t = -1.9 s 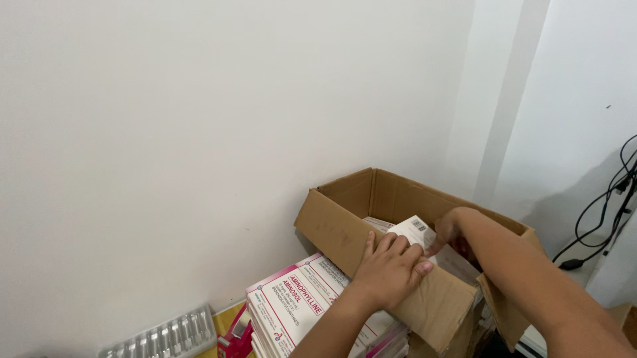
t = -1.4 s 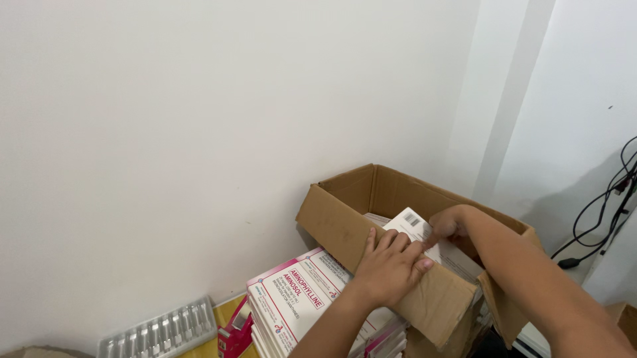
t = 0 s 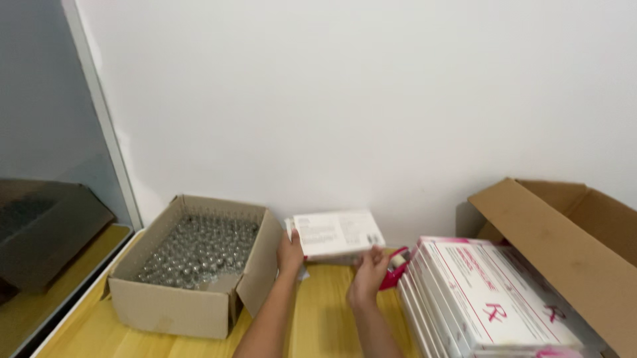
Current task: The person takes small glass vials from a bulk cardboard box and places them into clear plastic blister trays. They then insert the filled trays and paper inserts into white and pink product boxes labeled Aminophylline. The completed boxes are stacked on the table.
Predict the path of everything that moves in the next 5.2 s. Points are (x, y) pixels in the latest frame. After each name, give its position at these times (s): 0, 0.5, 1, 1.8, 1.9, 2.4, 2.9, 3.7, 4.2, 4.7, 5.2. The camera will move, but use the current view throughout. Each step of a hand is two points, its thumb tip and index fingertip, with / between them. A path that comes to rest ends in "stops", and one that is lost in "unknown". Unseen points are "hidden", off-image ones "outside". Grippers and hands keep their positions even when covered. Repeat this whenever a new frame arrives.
white and pink product box: (337, 234) (348, 238) (357, 241) (363, 242) (361, 243) (365, 220) (365, 250) (342, 242) stops
clear plastic blister tray: (357, 251) (357, 251) (357, 251) (357, 251) (357, 251) (357, 247) (358, 226) (322, 294) (313, 304) stops
left hand: (296, 228)/(293, 233) (314, 245)/(308, 239) (333, 267)/(336, 257) (327, 259)/(326, 258) (326, 260)/(326, 258) (332, 239)/(335, 231) (325, 219)/(323, 227) (282, 274)/(281, 265) (203, 250)/(199, 251) (215, 288)/(212, 281) (222, 287)/(219, 277)
right hand: (366, 248)/(371, 245) (346, 269)/(349, 256) (348, 268)/(350, 260) (347, 276)/(346, 264) (347, 277)/(344, 263) (344, 278)/(342, 267) (347, 268)/(346, 263) (307, 309)/(310, 300) (295, 327)/(296, 319) (252, 263)/(253, 257) (226, 244)/(227, 246)

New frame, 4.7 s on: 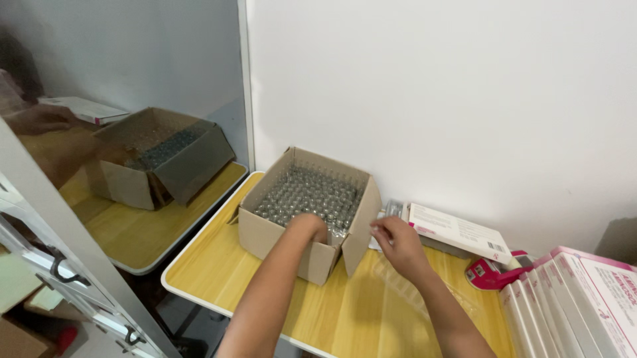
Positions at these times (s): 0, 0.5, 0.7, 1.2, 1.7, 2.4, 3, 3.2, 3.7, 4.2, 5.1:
small glass vial: hidden (340, 226) (339, 226) (363, 193) (394, 269) (386, 264) hidden hidden hidden hidden hidden
small glass vial: hidden hidden hidden hidden hidden hidden hidden hidden hidden (344, 211) (410, 260)
left hand: (324, 245)/(320, 239) (331, 246)/(327, 237) (335, 244)/(332, 235) (337, 235)/(335, 230) (390, 256)/(388, 254) (388, 276)/(389, 264) (394, 278)/(390, 262) (398, 282)/(394, 269) (392, 271)/(392, 254) (394, 275)/(391, 262) (399, 286)/(387, 251)
right hand: (374, 232)/(375, 226) (341, 208)/(341, 210) (337, 209)/(337, 208) (385, 191)/(385, 186) (410, 255)/(408, 250) (397, 255)/(401, 252) (377, 235)/(376, 229) (349, 212)/(349, 208) (349, 225)/(348, 218) (353, 203)/(353, 204) (430, 254)/(426, 249)

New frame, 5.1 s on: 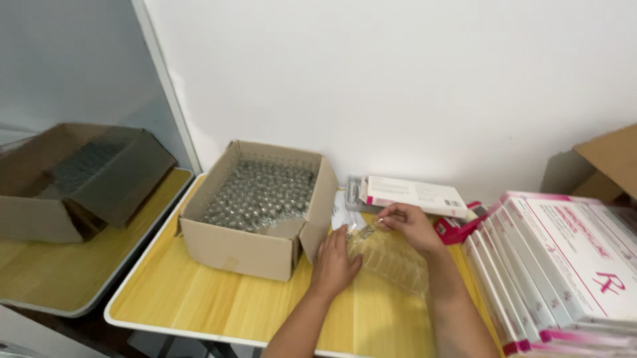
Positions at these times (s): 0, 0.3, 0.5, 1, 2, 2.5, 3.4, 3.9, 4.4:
small glass vial: (369, 230) (357, 241) (354, 242) hidden hidden hidden hidden (351, 254) (351, 254)
small glass vial: hidden hidden hidden hidden (290, 204) (369, 237) (360, 244) (360, 258) (360, 258)
left hand: (361, 259)/(344, 226) (359, 257)/(348, 231) (353, 253)/(351, 239) (349, 250)/(350, 243) (353, 253)/(352, 245) (361, 256)/(357, 239) (357, 257)/(356, 245) (221, 215)/(223, 217) (240, 202)/(236, 204)
right hand: (386, 220)/(382, 216) (370, 231)/(368, 226) (366, 234)/(364, 229) (356, 221)/(351, 215) (305, 189)/(304, 189) (387, 221)/(385, 223) (365, 238)/(368, 232) (363, 239)/(368, 226) (372, 231)/(376, 226)

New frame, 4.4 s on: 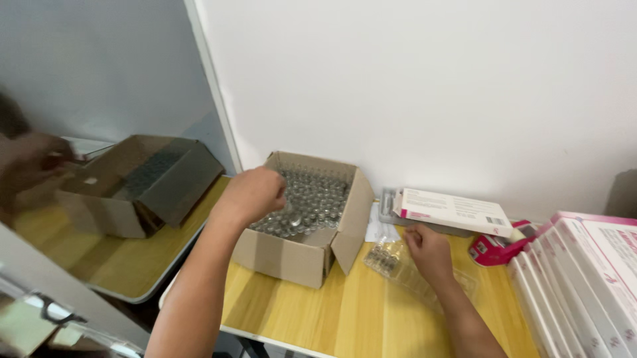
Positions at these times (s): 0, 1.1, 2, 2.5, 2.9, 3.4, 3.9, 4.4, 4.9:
clear plastic blister tray: (420, 273) (424, 277) (419, 269) (419, 271) (418, 270) (419, 272) (418, 272) (435, 272) (426, 274)
small glass vial: (292, 215) (403, 261) (397, 267) stops
small glass vial: hidden hidden hidden hidden hidden hidden hidden (410, 232) (411, 261)
left hand: (274, 200)/(271, 202) (402, 253)/(399, 251) (277, 221)/(276, 221) (261, 213)/(262, 213) (260, 214)/(262, 214) (267, 229)/(265, 219) (263, 212)/(263, 210) (410, 228)/(406, 224) (404, 246)/(404, 237)
right hand: (402, 236)/(407, 231) (406, 250)/(406, 246) (391, 245)/(398, 238) (390, 248)/(396, 241) (389, 250)/(395, 242) (388, 250)/(394, 242) (388, 249)/(395, 241) (409, 242)/(401, 231) (413, 247)/(418, 242)

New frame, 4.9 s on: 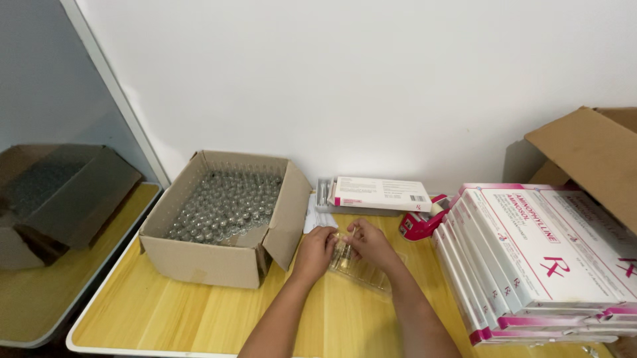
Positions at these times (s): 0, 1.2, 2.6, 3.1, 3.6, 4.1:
clear plastic blister tray: (356, 265) (303, 272) (353, 270) (346, 270) (343, 265) (341, 268)
small glass vial: (343, 254) (337, 270) stops
small glass vial: hidden (258, 206) (355, 263) (348, 269) (346, 274) (346, 274)
left hand: (334, 239)/(334, 231) (237, 244)/(230, 253) (349, 260)/(338, 240) (345, 264)/(329, 237) (172, 224)/(176, 224) (165, 212)/(167, 215)
right hand: (346, 239)/(351, 234) (262, 201)/(261, 197) (364, 244)/(363, 243) (355, 251)/(358, 245) (348, 244)/(352, 240) (343, 248)/(346, 244)

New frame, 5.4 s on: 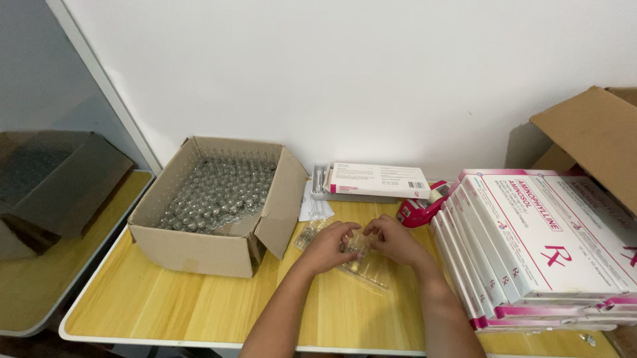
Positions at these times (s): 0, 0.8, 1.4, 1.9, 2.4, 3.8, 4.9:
small glass vial: hidden hidden (250, 173) (358, 219) (364, 253) (367, 259) (356, 259)
left hand: (359, 257)/(358, 228) (250, 182)/(255, 183) (244, 166)/(244, 168) (364, 213)/(355, 215) (360, 226)/(355, 220) (368, 266)/(370, 225) (188, 193)/(182, 196)
right hand: (368, 243)/(366, 234) (338, 235)/(337, 226) (336, 236)/(337, 228) (354, 234)/(355, 225) (368, 243)/(373, 240) (375, 240)/(380, 230) (346, 233)/(350, 225)

